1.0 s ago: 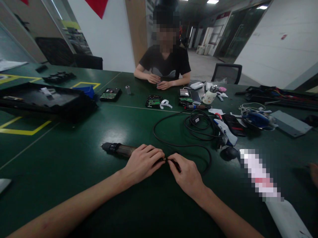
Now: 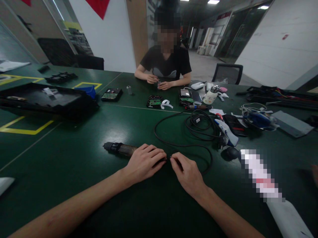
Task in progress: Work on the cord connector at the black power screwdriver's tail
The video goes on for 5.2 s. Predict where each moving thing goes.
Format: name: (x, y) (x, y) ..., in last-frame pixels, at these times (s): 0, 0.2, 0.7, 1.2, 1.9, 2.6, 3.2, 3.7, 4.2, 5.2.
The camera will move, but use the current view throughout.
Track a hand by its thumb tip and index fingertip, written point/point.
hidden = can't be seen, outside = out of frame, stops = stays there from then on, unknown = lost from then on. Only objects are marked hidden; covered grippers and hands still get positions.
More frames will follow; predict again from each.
black power screwdriver: (129, 151) (129, 151) (129, 151) (129, 151) (129, 151) (129, 151) (83, 141) (24, 137) (65, 141) (115, 157)
black power cord: (183, 146) (183, 146) (182, 146) (182, 146) (183, 146) (182, 146) (153, 144) (122, 124) (140, 136) (181, 153)
left hand: (164, 161)/(166, 156) (164, 161)/(165, 156) (163, 162)/(166, 156) (164, 161)/(165, 156) (163, 161)/(165, 155) (164, 161)/(166, 156) (106, 152)/(114, 149) (66, 143)/(65, 134) (106, 148)/(106, 138) (150, 170)/(151, 158)
right hand: (172, 160)/(170, 161) (172, 160)/(169, 162) (172, 163)/(169, 164) (173, 161)/(169, 157) (172, 161)/(168, 160) (170, 164)/(166, 162) (178, 164)/(179, 174) (180, 161)/(180, 170) (182, 166)/(174, 163) (170, 172)/(171, 169)

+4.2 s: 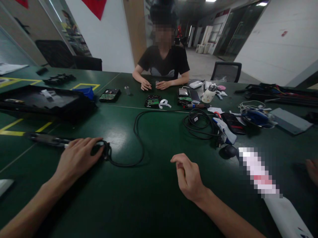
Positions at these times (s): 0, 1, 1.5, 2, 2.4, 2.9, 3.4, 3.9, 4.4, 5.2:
black power screwdriver: (62, 142) (113, 157) (121, 157) stops
black power cord: (138, 136) (179, 152) (178, 150) (178, 146) stops
left hand: (104, 149)/(103, 139) (147, 169)/(149, 158) (156, 161)/(157, 156) (158, 164)/(161, 157) (158, 164)/(160, 158) stops
right hand: (179, 165)/(171, 162) (167, 171)/(168, 168) (167, 164)/(163, 164) (169, 162)/(165, 159) (166, 164)/(163, 162) stops

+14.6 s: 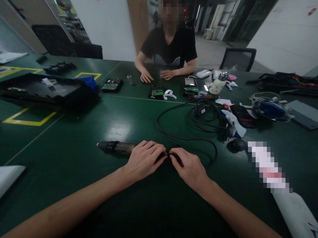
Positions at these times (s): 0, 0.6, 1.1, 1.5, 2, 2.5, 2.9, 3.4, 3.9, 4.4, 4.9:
black power screwdriver: (128, 149) (128, 149) (127, 149) (127, 149) (127, 148) (127, 149) (127, 149) (91, 142) (89, 143) (87, 143) (130, 140)
black power cord: (184, 139) (184, 139) (184, 139) (184, 139) (184, 139) (184, 139) (184, 140) (163, 133) (161, 132) (159, 131) (184, 143)
left hand: (165, 157)/(165, 151) (165, 156)/(165, 151) (165, 157)/(167, 151) (164, 157)/(166, 151) (165, 156)/(165, 151) (166, 158)/(167, 151) (166, 157)/(168, 150) (125, 149)/(131, 145) unknown
right hand: (173, 157)/(169, 154) (173, 157)/(169, 154) (173, 156)/(169, 154) (173, 157)/(169, 154) (173, 157)/(169, 154) (172, 157)/(169, 154) (172, 157)/(169, 156) (179, 158)/(174, 153) (181, 157)/(175, 153) (176, 164)/(168, 158) (171, 164)/(169, 162)

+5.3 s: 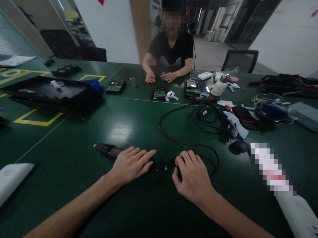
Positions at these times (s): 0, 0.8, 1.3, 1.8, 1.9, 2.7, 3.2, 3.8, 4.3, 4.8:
left hand: (152, 161)/(156, 149) (156, 170)/(165, 160) (157, 168)/(165, 158) stops
right hand: (177, 168)/(177, 166) (171, 168)/(166, 166) (169, 167)/(166, 165) stops

